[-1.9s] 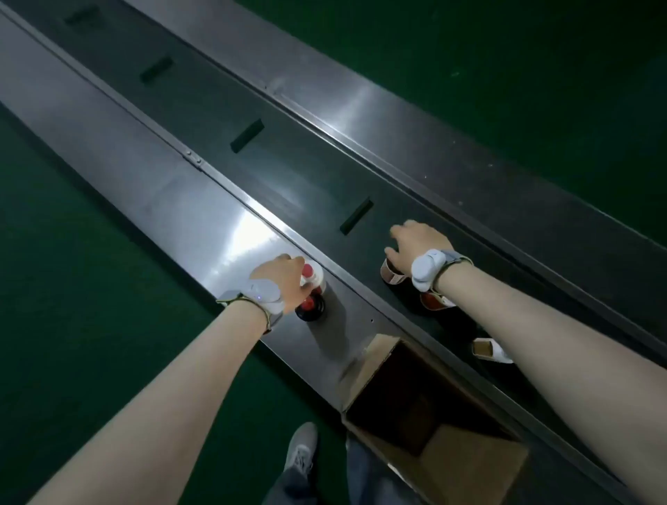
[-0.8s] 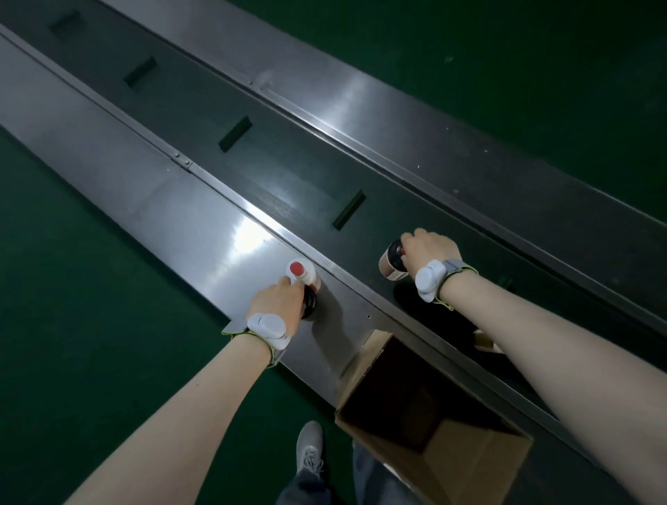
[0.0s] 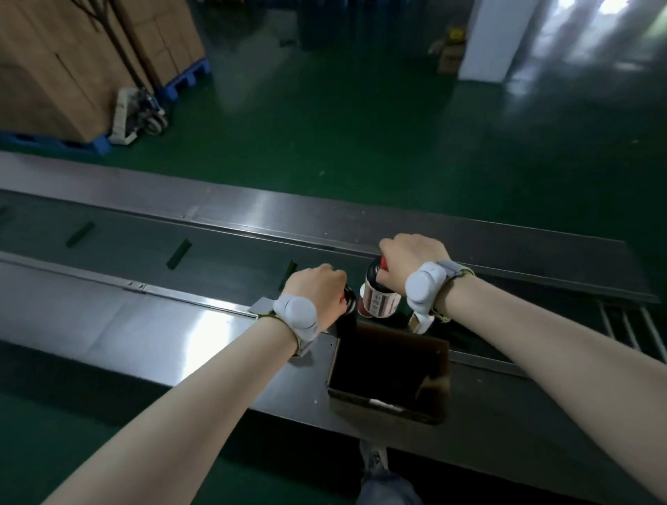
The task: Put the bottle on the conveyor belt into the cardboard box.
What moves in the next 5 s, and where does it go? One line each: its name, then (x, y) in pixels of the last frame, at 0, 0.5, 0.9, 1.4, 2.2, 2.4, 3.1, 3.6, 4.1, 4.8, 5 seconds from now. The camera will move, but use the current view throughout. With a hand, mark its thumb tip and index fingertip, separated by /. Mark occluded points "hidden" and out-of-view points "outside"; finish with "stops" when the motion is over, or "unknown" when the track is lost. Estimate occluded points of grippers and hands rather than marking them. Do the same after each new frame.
dark bottle with red cap: (346, 309) (372, 356) (365, 375) hidden hidden hidden hidden (350, 385) stops
dark bottle with pale label and red cap: (380, 291) (401, 363) (390, 381) (386, 386) (380, 393) stops
white bottle with red label: (269, 328) (269, 328) (269, 328) (269, 328) (269, 328) (269, 328) (273, 331) (275, 333) (273, 337) (296, 304) (313, 285)
white bottle with red label: (365, 304) (365, 304) (365, 304) (365, 304) (365, 304) (365, 304) (366, 295) (365, 303) (364, 303) (374, 286) (381, 275)
left hand: (342, 287)/(333, 290) (366, 336)/(356, 339) (361, 364)/(360, 358) (355, 372)/(355, 377) (351, 369)/(355, 372) (350, 342)/(350, 351) (299, 288)/(295, 291) (277, 306)/(267, 297) (273, 323)/(263, 313) (299, 289)/(288, 276) (312, 270)/(306, 254)
right hand: (378, 262)/(392, 261) (405, 335)/(407, 335) (398, 368)/(398, 369) (393, 372)/(391, 379) (380, 379)/(381, 391) (380, 362)/(383, 364) (382, 287)/(380, 287) (371, 284)/(369, 279) (381, 291)/(374, 287) (383, 273)/(382, 265) (386, 257)/(389, 249)

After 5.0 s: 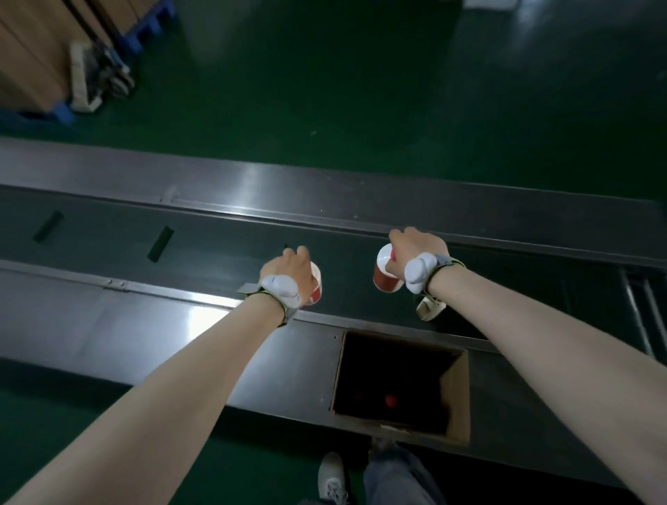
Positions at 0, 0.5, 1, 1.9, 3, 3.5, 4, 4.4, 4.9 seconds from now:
white bottle with red label: (311, 284) (355, 343) (373, 379) hidden hidden hidden hidden hidden hidden
white bottle with red label: (388, 269) (417, 321) (411, 367) (388, 373) (386, 367) (393, 369) stops
brown bottle with white label and red cap: (460, 286) (460, 286) (460, 286) (460, 286) (460, 286) (460, 286) (459, 288) (457, 289) (444, 299)
left hand: (308, 278)/(299, 258) (376, 302)/(360, 288) (373, 354)/(368, 343) (379, 350)/(375, 356) (376, 345)/(371, 340) (405, 353)/(399, 342) (455, 314)/(440, 306) (463, 276)/(452, 273) (446, 289)/(437, 282)
right hand: (396, 256)/(399, 245) (425, 304)/(439, 305) (432, 357)/(432, 357) (401, 362)/(401, 368) (398, 353)/(395, 355) (429, 345)/(425, 336) (484, 300)/(484, 297) (497, 269)/(497, 270) (476, 289)/(470, 273)

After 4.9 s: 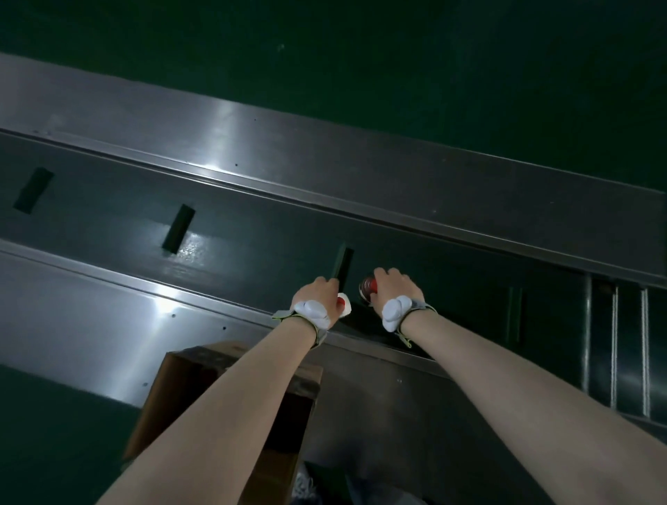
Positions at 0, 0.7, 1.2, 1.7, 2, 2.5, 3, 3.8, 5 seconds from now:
small white bottle with tan label: (342, 305) (345, 308) (330, 300) (272, 321) (222, 373) (233, 405) (270, 394) (294, 387) hidden
brown bottle with white label and red cap: (369, 291) (367, 294) (354, 292) (303, 353) (219, 502) outside (253, 474) hidden outside
left hand: (334, 303)/(330, 289) (329, 309)/(334, 299) (317, 298)/(311, 298) (241, 347)/(220, 336) (150, 459)/(133, 437) (180, 485)/(172, 462) (244, 437)/(234, 425) (271, 405)/(277, 401) (207, 439)/(211, 411)
right hand: (379, 303)/(380, 280) (376, 294)/(377, 282) (356, 295)/(365, 281) (274, 371)/(307, 354) outside outside (248, 476)/(255, 464) (268, 433)/(272, 436) (260, 466)/(252, 488)

